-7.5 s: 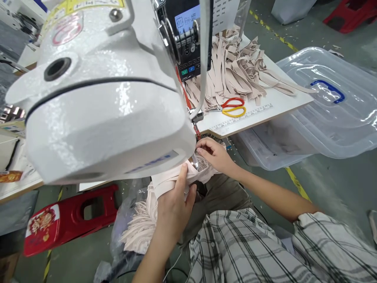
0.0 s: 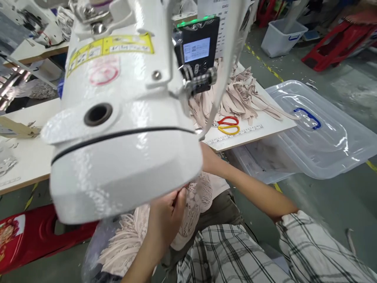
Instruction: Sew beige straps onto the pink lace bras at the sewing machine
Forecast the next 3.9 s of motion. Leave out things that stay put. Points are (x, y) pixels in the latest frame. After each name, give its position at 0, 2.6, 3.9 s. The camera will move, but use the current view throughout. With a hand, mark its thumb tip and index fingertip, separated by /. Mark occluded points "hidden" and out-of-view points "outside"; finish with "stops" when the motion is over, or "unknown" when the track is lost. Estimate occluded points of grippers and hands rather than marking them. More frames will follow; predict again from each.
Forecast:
pink lace bra: (197, 200) (201, 190) (195, 189)
left hand: (182, 189)/(189, 183) (190, 195)/(188, 182) (177, 178)/(177, 186)

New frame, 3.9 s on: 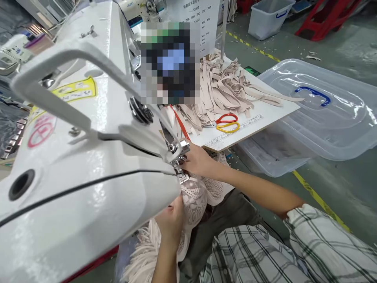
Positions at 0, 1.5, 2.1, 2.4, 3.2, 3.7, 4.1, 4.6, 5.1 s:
pink lace bra: (197, 198) (204, 203) (206, 236) (208, 229) (211, 224) (225, 233) (211, 222) (206, 234) (200, 237)
beige strap: hidden hidden (203, 221) (202, 218) (202, 212) (205, 229) (199, 227) (196, 230) (193, 228)
left hand: (177, 189)/(179, 197) (174, 206)/(179, 201) (201, 226)/(205, 222) (198, 222)/(201, 228) (197, 225)/(200, 218) (199, 231)/(205, 232) (193, 229)/(194, 236) (194, 230)/(194, 235) (185, 222)/(191, 224)

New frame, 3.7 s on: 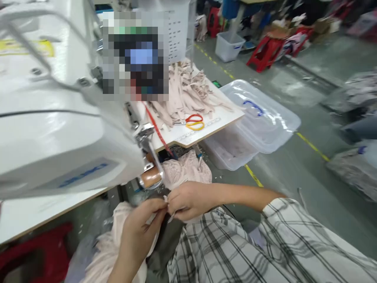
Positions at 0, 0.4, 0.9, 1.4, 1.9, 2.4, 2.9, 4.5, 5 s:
pink lace bra: (186, 206) (175, 201) (169, 210) (164, 212) (165, 206) (165, 205) (168, 201) (166, 187) (178, 184)
beige strap: (168, 206) (164, 208) (160, 208) (158, 206) (159, 190) (157, 188) (158, 182) hidden hidden
left hand: (163, 206)/(168, 207) (158, 210)/(159, 215) (159, 209)/(159, 213) (151, 202)/(156, 204) (150, 202)/(156, 198) (152, 195)/(157, 188) (148, 190)/(152, 192) (143, 188)/(147, 175) (147, 191)/(149, 174)
right hand: (175, 215)/(174, 219) (168, 213)/(173, 217) (165, 211)/(168, 220) (160, 207)/(158, 213) (160, 187)/(159, 194) (161, 192)/(157, 196) (155, 184)/(154, 189) unknown

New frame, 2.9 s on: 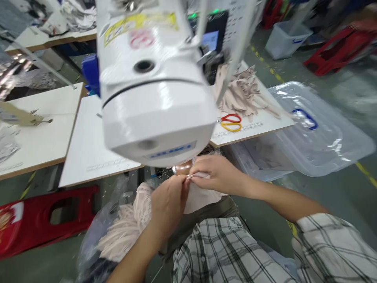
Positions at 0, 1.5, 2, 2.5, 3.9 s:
pink lace bra: (200, 197) (198, 182) (210, 182) (198, 182) (167, 207)
left hand: (182, 181)/(183, 184) (176, 178)/(181, 166) (177, 181)/(182, 165) (172, 178)/(180, 165) (153, 193)/(153, 196)

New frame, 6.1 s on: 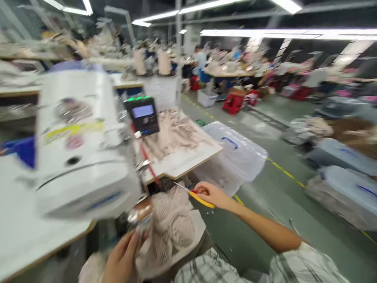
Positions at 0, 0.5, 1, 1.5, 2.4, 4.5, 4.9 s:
pink lace bra: hidden (150, 253) (146, 251) (145, 251) (163, 242) (149, 215) (153, 213)
red and yellow scissors: (198, 196) (167, 235) (171, 239) (170, 237) (179, 156) stops
right hand: (196, 194)/(194, 194) (166, 241)/(160, 231) (170, 246)/(162, 233) (166, 240)/(159, 231) (164, 247)/(156, 232) unknown

